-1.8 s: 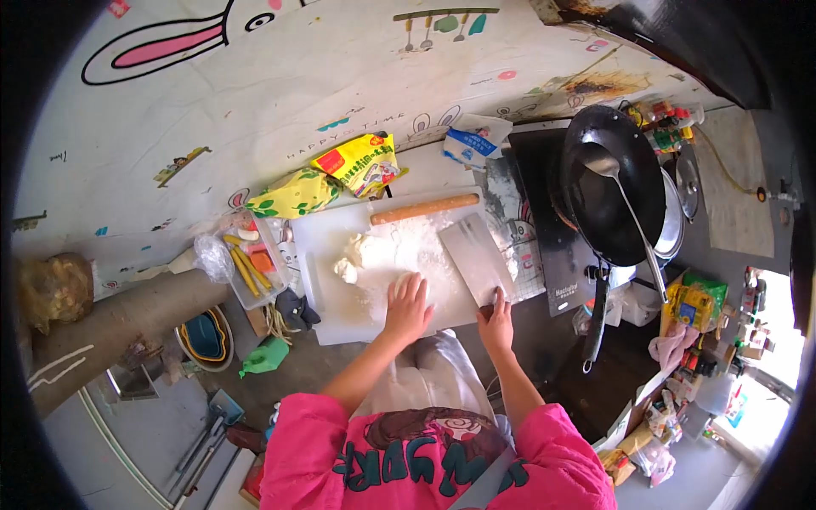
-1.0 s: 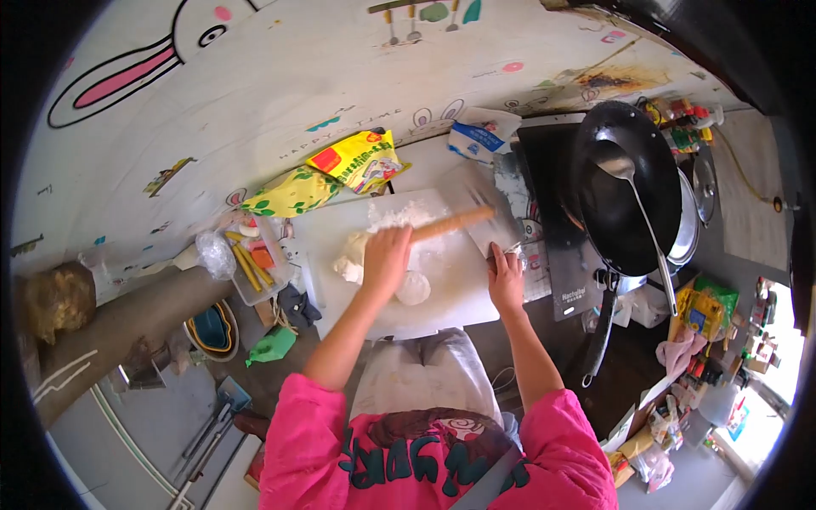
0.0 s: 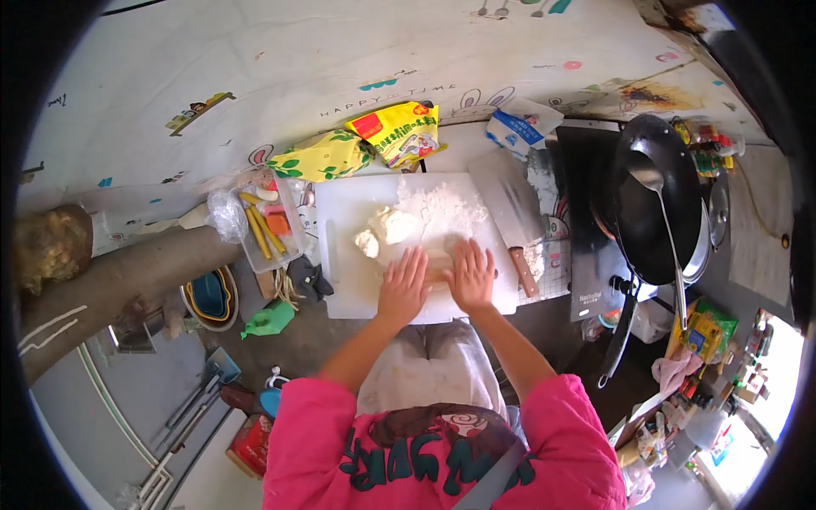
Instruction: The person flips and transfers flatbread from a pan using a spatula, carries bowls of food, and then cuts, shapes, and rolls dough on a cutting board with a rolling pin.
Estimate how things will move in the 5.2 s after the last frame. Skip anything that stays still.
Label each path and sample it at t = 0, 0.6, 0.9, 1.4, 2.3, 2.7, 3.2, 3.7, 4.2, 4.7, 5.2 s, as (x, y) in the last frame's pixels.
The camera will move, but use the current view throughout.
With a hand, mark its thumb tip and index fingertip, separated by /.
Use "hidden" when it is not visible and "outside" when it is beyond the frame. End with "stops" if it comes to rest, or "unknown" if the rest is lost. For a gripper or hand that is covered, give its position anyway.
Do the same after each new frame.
wooden rolling pin: (436, 274) (441, 306) (443, 301) (447, 319) (456, 262) (451, 273) (448, 291) (448, 289) (456, 262) (449, 290) (442, 299)
round piece of dough: (436, 265) (445, 262) (449, 186) (458, 288) (453, 270) (454, 263) (457, 272) (446, 273) (449, 273) (452, 274) (442, 276)
left hand: (428, 288)/(423, 255) (435, 256)/(440, 248) (442, 201)/(445, 196) (446, 292)/(452, 283) (448, 241)/(442, 207) (442, 263)/(437, 229) (446, 270)/(449, 253) (433, 281)/(428, 249) (449, 235)/(446, 202) (440, 269)/(445, 253) (424, 280)/(419, 257)
right hand: (447, 271)/(458, 244) (454, 308)/(455, 299) (457, 306)/(455, 293) (458, 321)/(456, 312) (472, 253)/(481, 239) (461, 274)/(480, 244) (468, 304)/(465, 290) (461, 299)/(468, 280) (474, 249)/(486, 233) (464, 302)/(466, 288) (461, 307)/(459, 292)

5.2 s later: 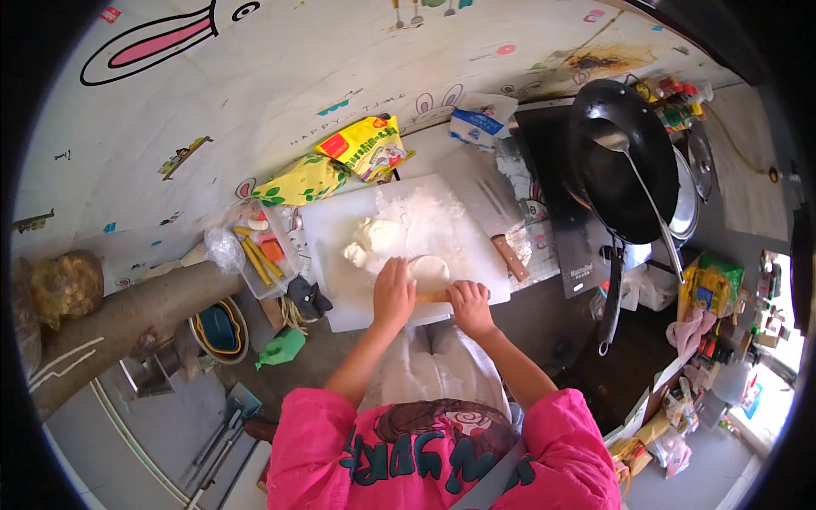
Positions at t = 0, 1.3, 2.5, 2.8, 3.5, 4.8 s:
wooden rolling pin: (433, 296) (436, 295) (440, 259) (437, 289) (426, 324) (438, 290)
left hand: (413, 281)/(404, 260) (428, 270)/(432, 256) (425, 244)/(419, 212) (426, 293)/(416, 262) (424, 276)/(420, 269) (429, 276)/(429, 255)
right hand: (453, 301)/(449, 287) (455, 305)/(452, 292) (455, 239)/(461, 223) (448, 297)/(456, 278) (447, 325)/(441, 313) (454, 300)/(454, 292)

